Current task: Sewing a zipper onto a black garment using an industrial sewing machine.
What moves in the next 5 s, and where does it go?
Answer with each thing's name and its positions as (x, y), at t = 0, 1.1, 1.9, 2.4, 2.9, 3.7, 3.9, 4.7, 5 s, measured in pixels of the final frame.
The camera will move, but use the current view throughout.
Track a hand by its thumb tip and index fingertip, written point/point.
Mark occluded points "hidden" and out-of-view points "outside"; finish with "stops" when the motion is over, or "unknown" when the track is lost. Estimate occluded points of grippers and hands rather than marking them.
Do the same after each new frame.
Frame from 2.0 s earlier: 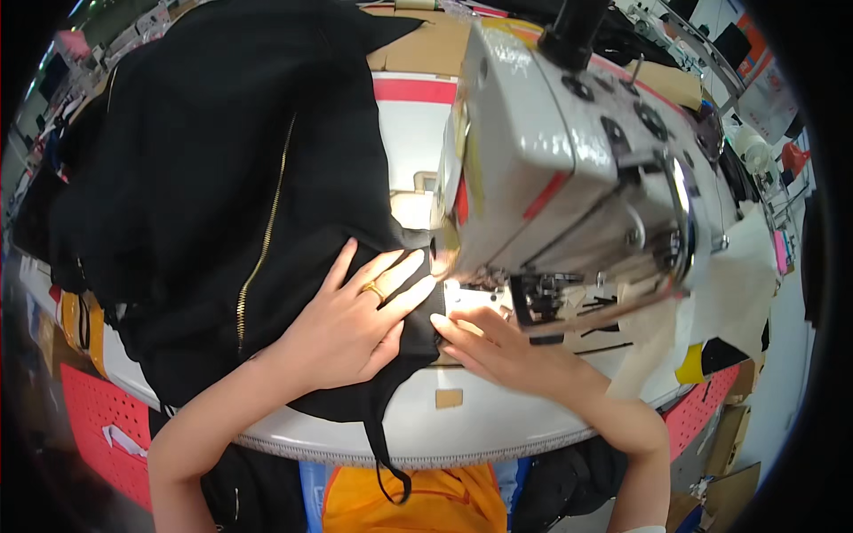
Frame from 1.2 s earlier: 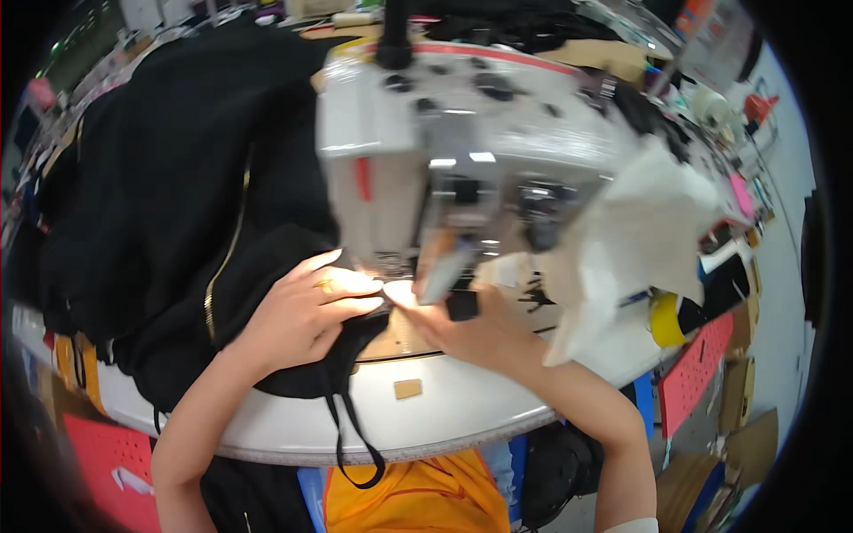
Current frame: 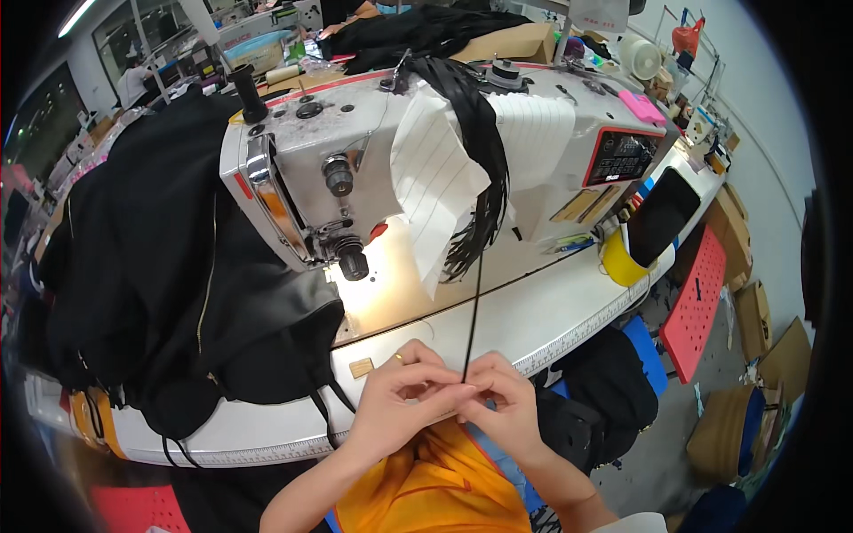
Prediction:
thin black ribbon: (473, 326) (351, 358) (378, 385) (378, 400) (371, 410) (374, 393) (380, 395) (373, 397) (372, 392)
left hand: (447, 397)/(453, 382) (365, 387)/(358, 375) (361, 373)/(364, 370) (353, 366)/(336, 330) (365, 380)/(340, 343) (319, 317)/(318, 303) (330, 321)/(331, 313) (327, 330)/(323, 299) (334, 325)/(324, 288)
right hand: (457, 397)/(455, 388) (365, 397)/(380, 312) (395, 432)/(384, 357) (409, 446)/(395, 378) (395, 381)/(378, 340) (391, 336)/(353, 321) (394, 335)/(353, 316) (373, 322)/(364, 309) (378, 312)/(350, 291)

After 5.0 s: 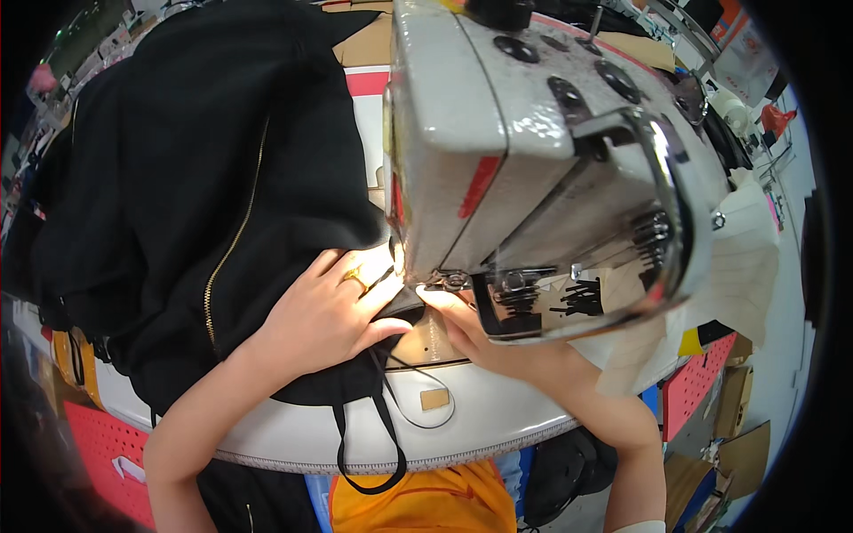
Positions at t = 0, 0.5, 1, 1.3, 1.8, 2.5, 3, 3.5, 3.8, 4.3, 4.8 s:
black garment with gold zipper: (253, 187) (254, 187) (250, 202) (257, 190) (257, 194) (243, 232) (270, 225) (272, 228) (258, 233) (254, 253) (264, 237)
thin black ribbon: (429, 416) (444, 378) (471, 382) (491, 372) (498, 370) (502, 383) hidden hidden hidden hidden hidden
left hand: (400, 326)/(395, 275) (374, 281)/(377, 275) (412, 395)/(420, 326) (399, 339)/(399, 292) (400, 328)/(403, 286) (393, 377)/(403, 351) (235, 413)/(224, 408) (235, 432)/(223, 377) (285, 437)/(262, 396) (284, 442)/(271, 428) (296, 406)/(291, 375)
right hand: (451, 316)/(429, 286) (455, 310)/(445, 283) (448, 310)/(446, 300) (479, 300)/(480, 301) (521, 277)/(506, 265) (472, 332)/(453, 313) (339, 488)/(311, 442) (304, 392)/(294, 375) (315, 454)/(271, 413) (339, 446)/(270, 429) (309, 436)/(266, 435)

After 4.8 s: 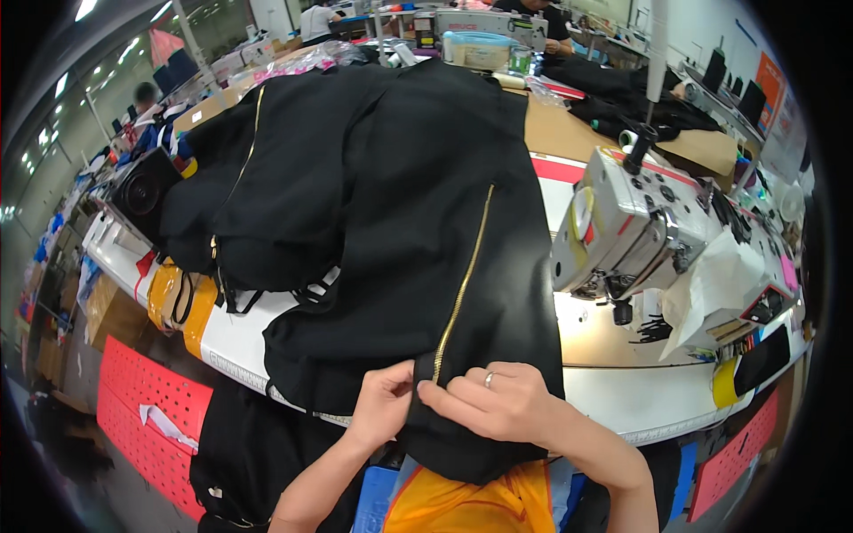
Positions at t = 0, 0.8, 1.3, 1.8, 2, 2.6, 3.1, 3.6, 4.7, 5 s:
left hand: (431, 388)/(436, 362) (495, 443)/(475, 381) (469, 386)/(461, 368) (484, 384)/(466, 362) (495, 393)/(479, 365) (526, 383)/(535, 361) (513, 363)/(511, 359) (491, 355)/(506, 346) (490, 369)/(485, 367) (436, 329)/(443, 308)
right hand: (454, 400)/(428, 389) (489, 410)/(500, 382) (507, 389)/(518, 381) (533, 366)/(530, 364) (541, 365)/(532, 361) (552, 380)/(540, 353) (553, 380)/(540, 358) (528, 382)/(514, 354) (529, 371)/(510, 373) (513, 386)/(510, 376)

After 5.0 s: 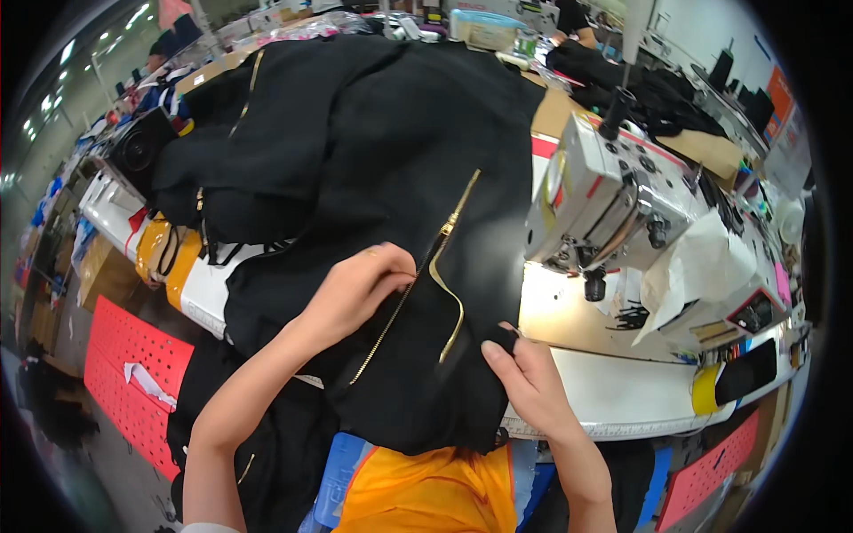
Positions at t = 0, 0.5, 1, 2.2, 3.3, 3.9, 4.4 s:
black garment with gold zipper: (416, 220) (434, 228) (443, 231) (419, 244) (419, 254) (396, 259) (394, 256)
left hand: (403, 290)/(411, 267) (435, 339)/(454, 330) (449, 352)/(467, 339) (406, 373)/(417, 384) (457, 430)/(474, 420) (447, 429)/(465, 422) (424, 441)/(441, 434)
right hand: (476, 355)/(476, 346) (504, 354)/(505, 341) (475, 379)/(474, 364) (466, 385)/(461, 364) (501, 403)/(490, 379) (468, 393)/(472, 393) (491, 334)/(493, 339)

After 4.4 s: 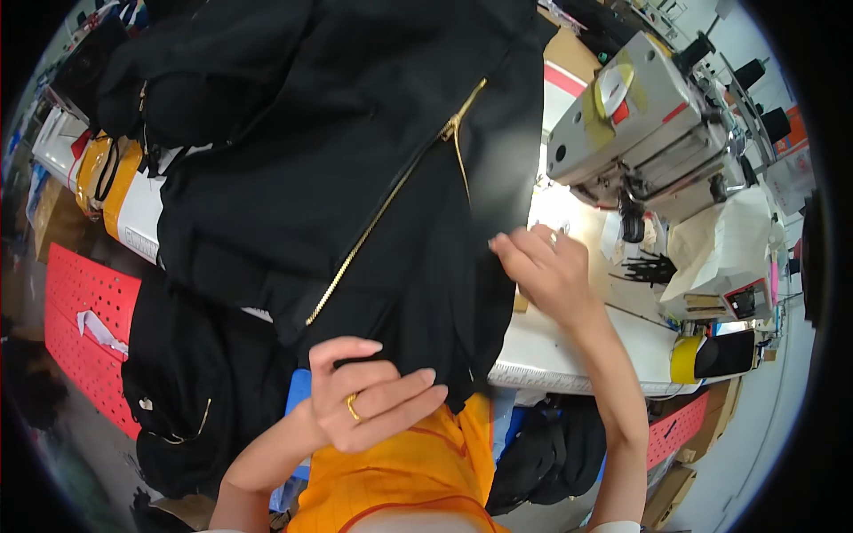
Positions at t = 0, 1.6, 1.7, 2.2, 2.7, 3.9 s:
black garment with gold zipper: (400, 149) (431, 148) (430, 140) (441, 137) (432, 146) (527, 111)
left hand: (413, 395)/(437, 388) (454, 405)/(460, 415) (447, 382)/(457, 385) (427, 440)/(445, 450) (330, 272)/(353, 244) (538, 308)/(596, 303)
right hand: (495, 266)/(501, 273) (451, 197)/(451, 221) (445, 206)/(445, 222) (459, 248)/(453, 229) (486, 372)/(505, 335) (528, 345)/(548, 306)

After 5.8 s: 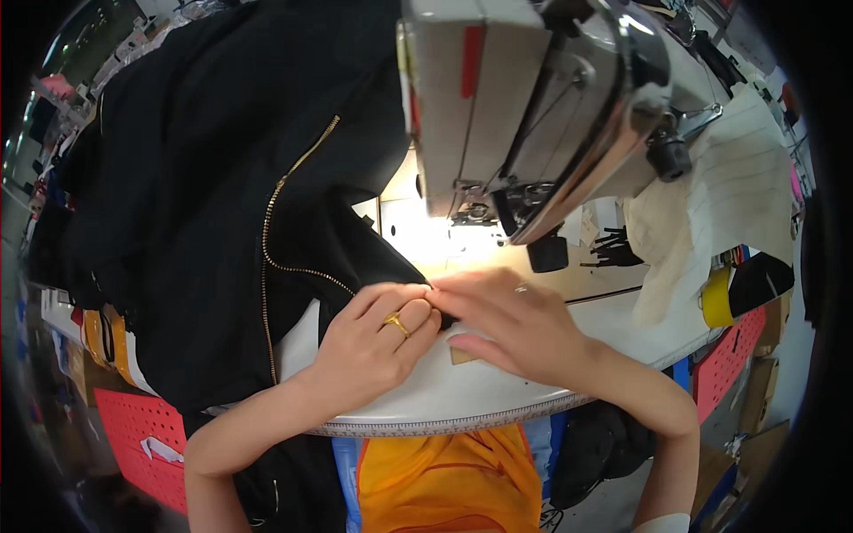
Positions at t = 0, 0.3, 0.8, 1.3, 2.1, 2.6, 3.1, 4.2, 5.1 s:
black garment with gold zipper: (260, 180) (262, 168) (284, 150) (281, 150) (271, 131) (270, 135) (269, 133) (312, 198) (334, 149)
left hand: (415, 333)/(426, 320) (413, 276)/(415, 232) (442, 295)/(447, 272) (432, 304)/(457, 279) (409, 265)/(451, 255) (409, 271)/(438, 252) (430, 222)/(414, 195) (434, 309)/(466, 289) (419, 232)/(430, 210)
right hand: (459, 365)/(438, 336) (479, 318)/(462, 291) (485, 292)/(492, 279) (511, 302)/(491, 299) (481, 267)/(475, 256) (509, 271)/(508, 263) (503, 246)/(489, 224) (376, 516)/(344, 452) (485, 303)/(459, 276)

